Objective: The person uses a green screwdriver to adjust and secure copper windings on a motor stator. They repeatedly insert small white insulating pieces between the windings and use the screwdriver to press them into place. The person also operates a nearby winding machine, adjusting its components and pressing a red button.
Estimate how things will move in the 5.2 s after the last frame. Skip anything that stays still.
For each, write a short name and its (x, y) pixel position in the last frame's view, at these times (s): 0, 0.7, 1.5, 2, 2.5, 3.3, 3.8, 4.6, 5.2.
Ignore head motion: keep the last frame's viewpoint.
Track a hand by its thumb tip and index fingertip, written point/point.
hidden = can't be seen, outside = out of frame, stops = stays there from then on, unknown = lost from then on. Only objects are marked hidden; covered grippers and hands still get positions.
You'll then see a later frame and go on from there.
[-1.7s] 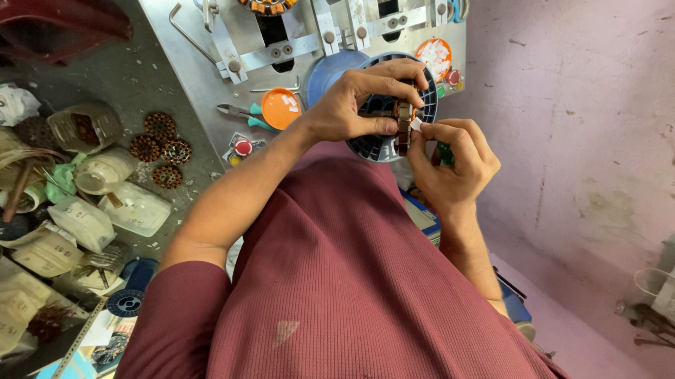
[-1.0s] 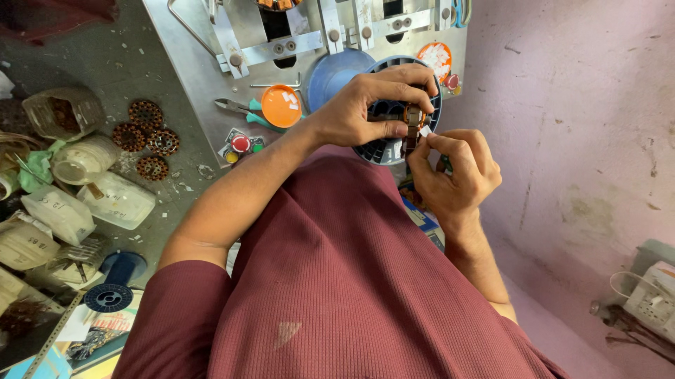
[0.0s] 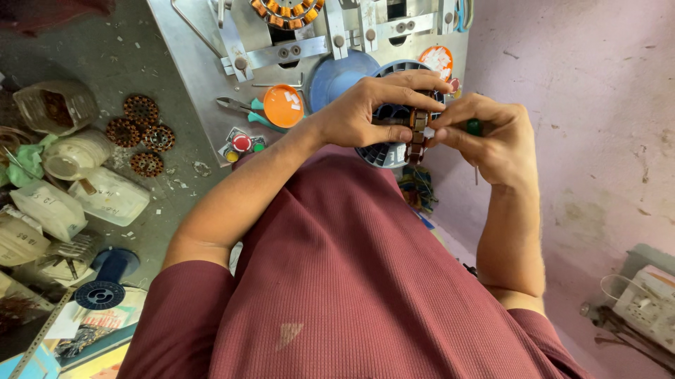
copper-wound stator with shaft: (418, 133) (419, 136) (416, 131) (421, 151) stops
green screwdriver: (474, 133) (472, 122) (493, 131) (457, 141) (440, 145) (440, 139) (433, 144) stops
left hand: (410, 143)/(439, 110) (408, 147)/(439, 110) (416, 169)/(445, 106) (350, 67)/(323, 19) unknown
right hand: (434, 133)/(439, 123) (426, 135)/(435, 123) (493, 125)/(521, 112) (433, 144)/(474, 100) (426, 160)/(444, 108) (426, 152)/(447, 105) (458, 89)/(471, 57) (362, 73)/(354, 70) (372, 48)/(351, 56)

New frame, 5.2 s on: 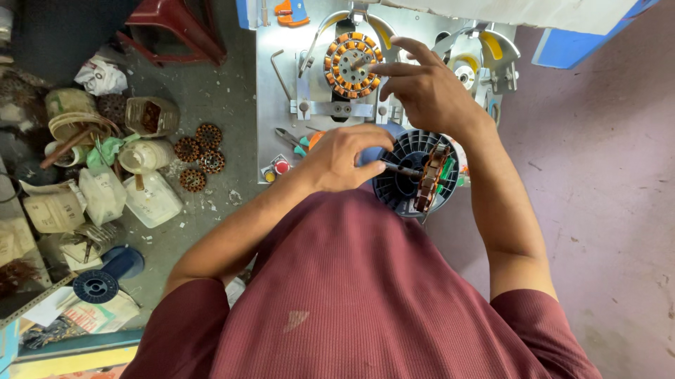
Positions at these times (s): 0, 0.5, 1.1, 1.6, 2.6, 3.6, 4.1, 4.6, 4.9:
small steel hex key: (330, 134) (330, 134) (330, 134) (330, 134) (330, 134) (330, 134) (330, 134) (348, 138) (365, 128)
left hand: (383, 164)/(389, 148) (389, 169)/(391, 165) (382, 154)/(382, 150) (317, 127)/(324, 120) (367, 148)/(372, 145) (337, 171)/(348, 138) (331, 169)/(336, 155) (330, 170)/(335, 154) (342, 147)/(341, 125)
right hand: (406, 93)/(390, 93) (417, 179)/(410, 168) (404, 156)/(400, 154) (463, 186)/(467, 172) outside (348, 219)/(353, 192) (371, 152)/(374, 139) (357, 141)/(358, 141) (365, 139)/(370, 138)

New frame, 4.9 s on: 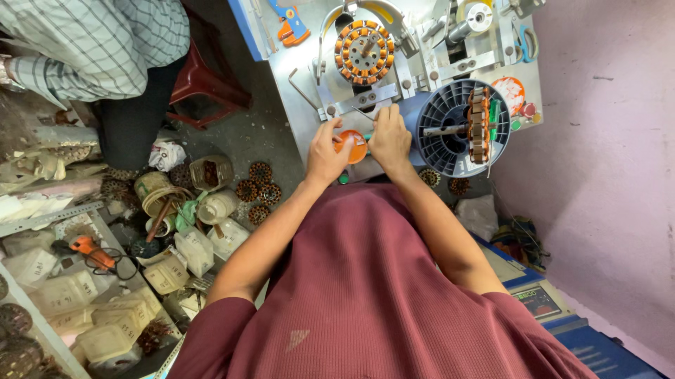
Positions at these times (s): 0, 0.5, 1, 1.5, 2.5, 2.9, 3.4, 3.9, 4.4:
fully copper-wound stator with shaft: (364, 52) (364, 52) (364, 52) (364, 52) (364, 52) (354, 67) (358, 71) (389, 105) (446, 202)
small steel hex key: (366, 115) (358, 110) (365, 107) (365, 105) (366, 122) (370, 133) (367, 134) hidden hidden
left hand: (349, 141)/(341, 121) (360, 92)/(362, 89) (357, 92)/(356, 82) (355, 90)/(356, 82) (342, 104)/(329, 90) (365, 55)/(355, 49) (367, 56)/(356, 51) (314, 21)/(336, 36) (442, 119)/(443, 146)
right hand: (373, 124)/(377, 121) (368, 118)/(365, 117) (370, 115)/(364, 119) (375, 110)/(369, 121) (372, 138)/(374, 138) (372, 151)/(378, 139) (366, 192)/(367, 168) (388, 212)/(389, 199) (424, 232)/(426, 217)

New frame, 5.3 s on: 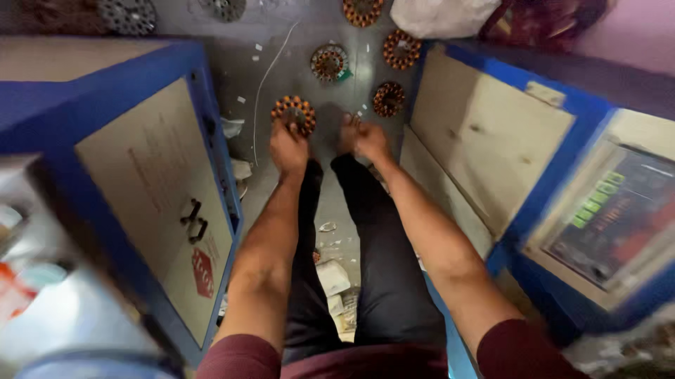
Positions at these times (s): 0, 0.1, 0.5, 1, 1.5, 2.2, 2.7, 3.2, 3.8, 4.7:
fully copper-wound stator with shaft: (293, 116) (275, 115) (239, 170) (199, 149) (199, 149) hidden hidden hidden hidden hidden
half-wound stator with white outer slots: (329, 63) (329, 63) (267, 125) (280, 193) (340, 283) (564, 277) outside outside outside outside
left hand: (293, 123)/(286, 119) (278, 130)/(270, 127) (244, 179)/(233, 180) (236, 197)/(228, 201) (305, 289)/(316, 266) outside outside outside outside outside
right hand: (351, 129)/(353, 133) (331, 111)/(334, 118) (277, 127)/(289, 134) (291, 198)/(295, 210) (365, 296)/(364, 291) outside outside outside outside outside

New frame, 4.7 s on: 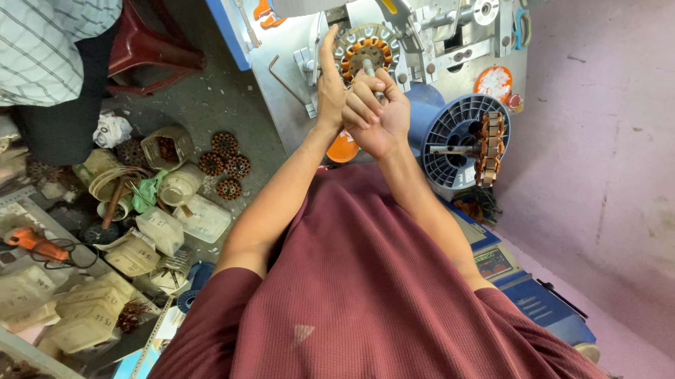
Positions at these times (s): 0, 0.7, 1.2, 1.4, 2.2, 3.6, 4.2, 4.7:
half-wound stator with white outer slots: (366, 57) (349, 56) (342, 54) (341, 55) (339, 53) (362, 61) (370, 53) (370, 53)
small steel hex key: hidden hidden (366, 122) (366, 122) (366, 122) (366, 122) (366, 122) (351, 105)
left hand: (365, 69)/(330, 24) (351, 65)/(318, 27) (343, 60)/(319, 25) (351, 74)/(319, 24) (363, 80)/(315, 22) (375, 88)/(328, 30) (358, 117)/(339, 81) (366, 114)/(363, 110)
right hand: (382, 65)/(381, 87) (354, 69)/(389, 43) (373, 72)/(382, 31) (357, 70)/(356, 37) (350, 56)/(353, 51) (372, 81)/(392, 72) (388, 126)/(384, 123) (375, 137)/(374, 131)

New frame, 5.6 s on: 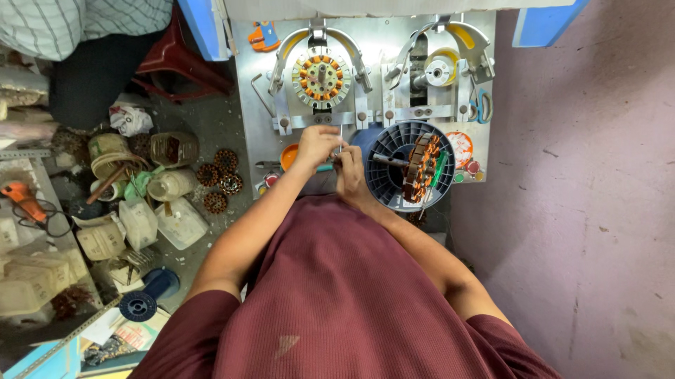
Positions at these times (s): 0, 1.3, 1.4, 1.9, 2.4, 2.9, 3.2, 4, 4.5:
small steel hex key: (341, 141) (338, 123) (340, 127) (340, 130) (342, 130) (341, 131) (335, 127) (331, 137) (334, 135)
left hand: (340, 139)/(339, 131) (321, 121)/(292, 92) (337, 119)/(303, 70) (347, 109)/(310, 53) (347, 109)/(311, 52) (338, 116)/(306, 73) (321, 121)/(321, 119) (320, 108)/(323, 106) (319, 106)/(326, 105)
right hand: (340, 164)/(338, 159) (337, 134)/(338, 124) (338, 133)/(338, 124) (341, 131)/(340, 134) (346, 128)/(344, 134) (348, 127)/(345, 132) (338, 136)/(339, 141) (332, 135)/(329, 141) (334, 133)/(331, 141)

